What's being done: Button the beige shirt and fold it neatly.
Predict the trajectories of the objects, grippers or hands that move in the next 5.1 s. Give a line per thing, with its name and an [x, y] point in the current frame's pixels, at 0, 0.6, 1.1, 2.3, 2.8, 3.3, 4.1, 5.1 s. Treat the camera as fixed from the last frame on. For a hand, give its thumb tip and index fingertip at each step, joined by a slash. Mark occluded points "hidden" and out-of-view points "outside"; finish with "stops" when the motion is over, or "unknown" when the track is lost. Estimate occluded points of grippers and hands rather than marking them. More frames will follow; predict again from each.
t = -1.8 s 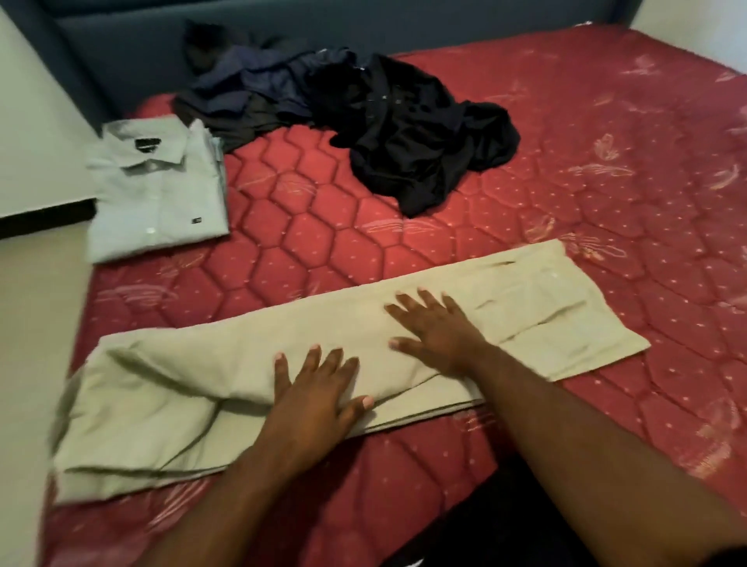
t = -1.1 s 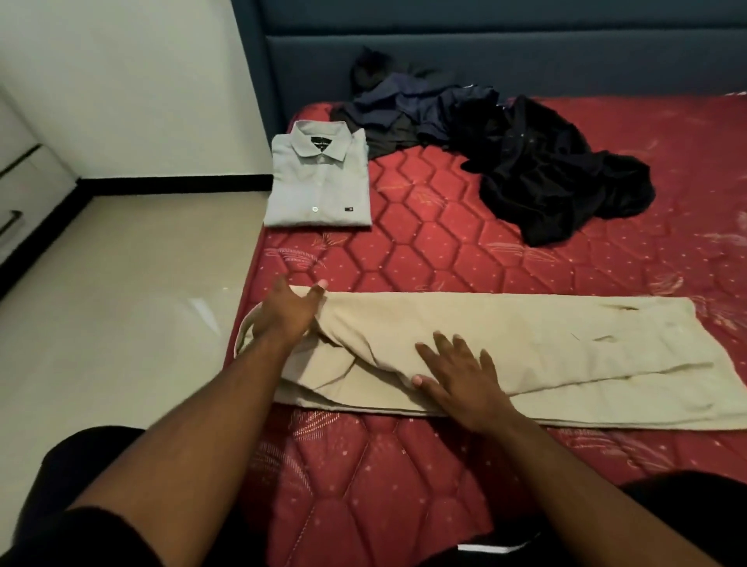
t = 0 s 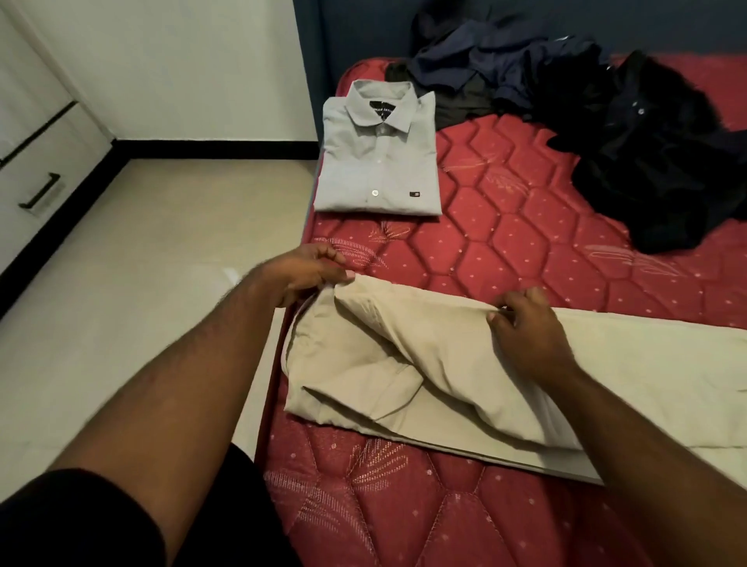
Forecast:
beige button-up shirt: [572, 386] [580, 385] [571, 387] [574, 384] [548, 372] [573, 374] [563, 375] [491, 368]
left hand: [348, 286]/[345, 270] [391, 302]/[382, 295] [510, 327]/[504, 304] outside [721, 326]/outside outside outside [404, 363]/[406, 331]
right hand: [494, 315]/[496, 311] [491, 309]/[488, 295] [502, 360]/[492, 321] outside unknown

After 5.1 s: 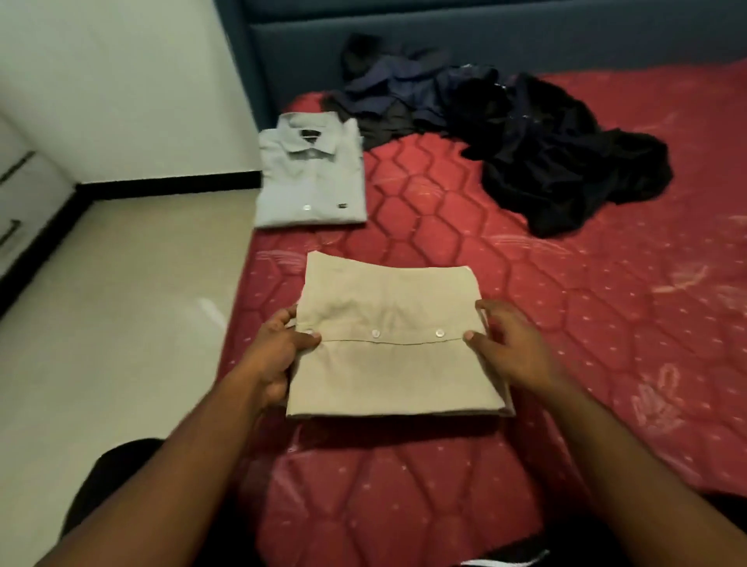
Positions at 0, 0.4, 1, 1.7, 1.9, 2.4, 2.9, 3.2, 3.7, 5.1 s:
beige button-up shirt: [394, 339] [357, 347] [360, 350] [373, 348] [373, 287] [384, 351] [378, 348] stops
left hand: [320, 342]/[319, 315] [292, 320]/[280, 311] [329, 328]/[309, 292] [298, 332]/[293, 335] [277, 290]/[281, 277] [269, 360]/[288, 344] [320, 367]/[308, 354] [319, 262]/[322, 266] [355, 285]/[342, 285] [299, 397]/[282, 383]
right hand: [468, 333]/[477, 304] [386, 361]/[407, 319] [395, 344]/[419, 294] [471, 341]/[464, 345] [488, 310]/[479, 286] [462, 351]/[462, 337] [395, 376]/[412, 325] [385, 352]/[399, 316] [345, 394]/[358, 347] [416, 385]/[439, 341]

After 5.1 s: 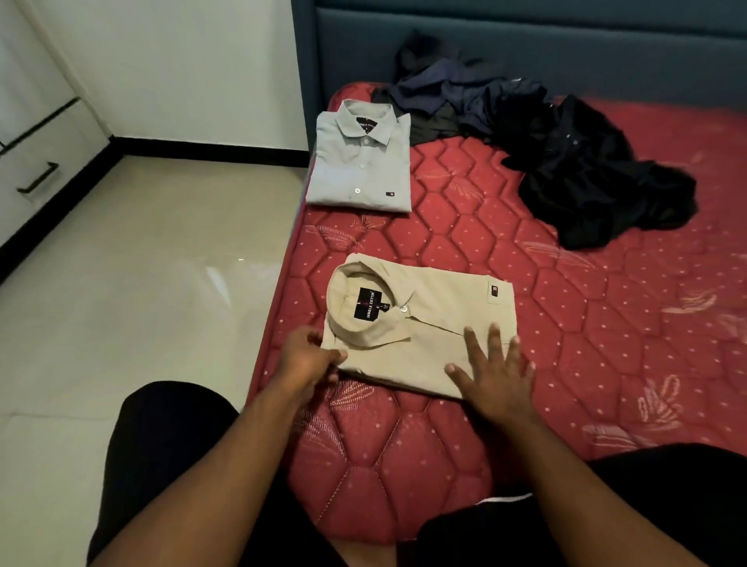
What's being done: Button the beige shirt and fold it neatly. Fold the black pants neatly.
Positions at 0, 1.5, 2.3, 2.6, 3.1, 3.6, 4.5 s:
beige button-up shirt: [420, 325] [378, 205] [364, 159] stops
black pants: [592, 175] [592, 175] [592, 175] [592, 175] [591, 187] [501, 322] [484, 383]
left hand: [346, 358]/[331, 344] [326, 147]/[322, 142] [376, 150]/[369, 125] [463, 179]/[468, 151] [525, 224]/[528, 215] [414, 320]/[414, 330] [422, 313]/[426, 287]
right hand: [451, 362]/[473, 327] [422, 187]/[422, 176] [396, 172]/[401, 149] [480, 184]/[482, 183] [554, 241]/[551, 229] [417, 389]/[419, 385] [504, 334]/[512, 348]

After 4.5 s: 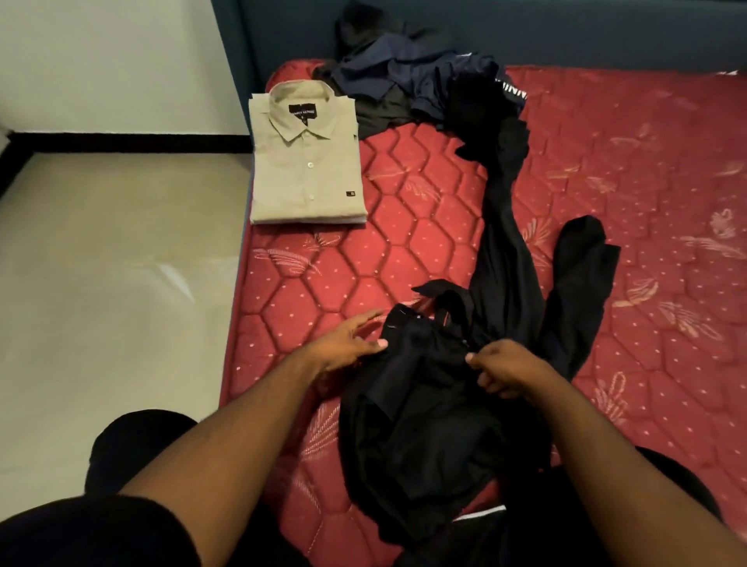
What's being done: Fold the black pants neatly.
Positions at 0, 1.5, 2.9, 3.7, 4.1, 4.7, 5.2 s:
black pants: [449, 403] [425, 345] [421, 317] [426, 121] [474, 60] [438, 289] hidden
left hand: [382, 346]/[385, 314] [392, 376]/[403, 359] [305, 298]/[296, 289] outside unknown
right hand: [465, 358]/[473, 373] [417, 327]/[436, 308] [473, 303]/[455, 281] outside unknown

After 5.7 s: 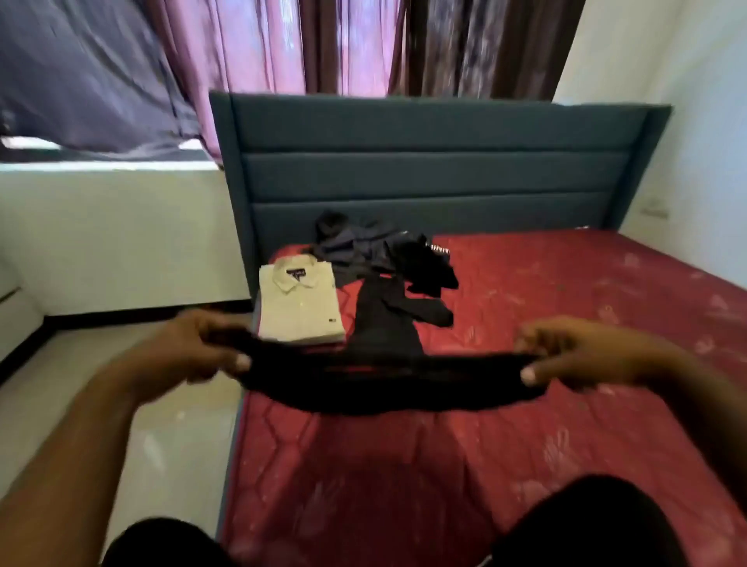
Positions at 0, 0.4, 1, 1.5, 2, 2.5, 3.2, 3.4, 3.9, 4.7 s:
black pants: [385, 374] [384, 433] [388, 407] [386, 308] [388, 307] [387, 294] [404, 260] [402, 256] [398, 208] [380, 270]
left hand: [245, 375]/[251, 354] [274, 412]/[278, 401] [305, 352]/[308, 348] [336, 373]/[338, 374] [350, 349]/[347, 347] [338, 298]/[343, 287] [330, 78]/[323, 56] [318, 53]/[308, 26] [327, 69]/[315, 37] [298, 78]/[293, 69]
right hand: [524, 383]/[532, 368] [489, 408]/[489, 403] [457, 357]/[458, 355] [438, 369]/[437, 362] [425, 345]/[427, 341] [436, 298]/[432, 288] [488, 86]/[480, 76] [495, 63]/[487, 53] [500, 38]/[492, 20] [463, 69]/[463, 65]

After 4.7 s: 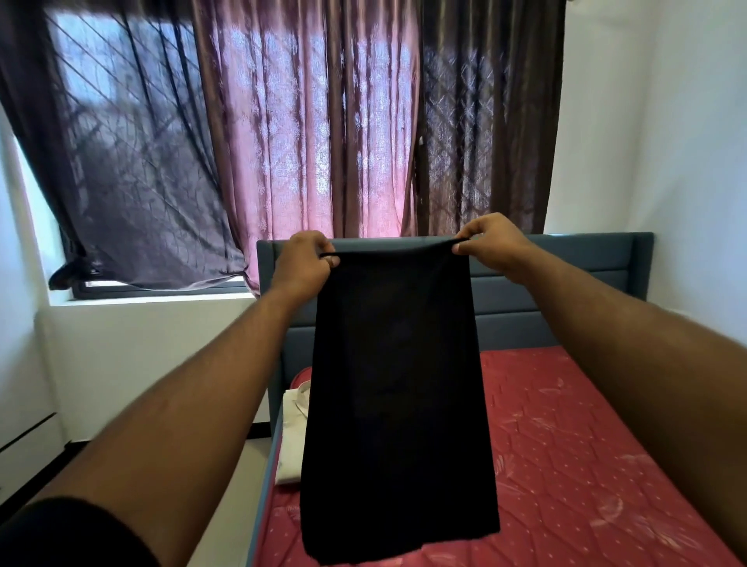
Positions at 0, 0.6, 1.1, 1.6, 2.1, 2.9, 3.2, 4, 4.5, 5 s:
black pants: [399, 403] [421, 374] [408, 524] outside outside outside outside [556, 509] [641, 513] [654, 514]
left hand: [334, 260]/[331, 255] [337, 218]/[345, 209] [372, 422]/[373, 417] [372, 432]/[373, 426] outside outside outside [531, 537]/[519, 507] [619, 521]/[578, 486] [578, 502]/[559, 458]
right hand: [454, 249]/[453, 247] [496, 210]/[491, 206] [446, 421]/[446, 420] [451, 434]/[447, 431] outside outside outside [612, 501]/[614, 495] [670, 486]/[677, 479] [610, 497]/[612, 490]

